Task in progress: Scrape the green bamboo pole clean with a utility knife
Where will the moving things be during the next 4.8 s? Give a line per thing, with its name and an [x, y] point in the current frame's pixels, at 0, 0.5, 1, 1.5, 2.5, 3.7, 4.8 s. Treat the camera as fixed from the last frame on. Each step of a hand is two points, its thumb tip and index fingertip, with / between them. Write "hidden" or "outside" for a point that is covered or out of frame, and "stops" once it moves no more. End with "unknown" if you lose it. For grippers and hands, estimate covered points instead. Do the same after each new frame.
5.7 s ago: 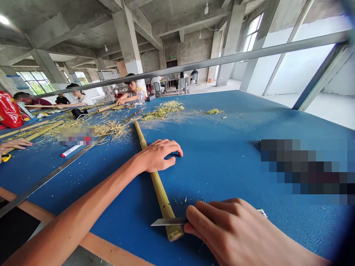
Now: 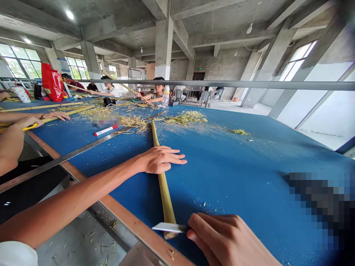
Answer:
utility knife: [177, 228] [174, 253] [173, 226] [177, 234] [178, 215] [178, 218] [179, 224]
right hand: [188, 234]/[198, 251] [184, 247]/[200, 260] [181, 248]/[196, 255] [188, 238]/[205, 261] [191, 221]/[197, 237] [186, 226]/[199, 242] [188, 233]/[199, 249]

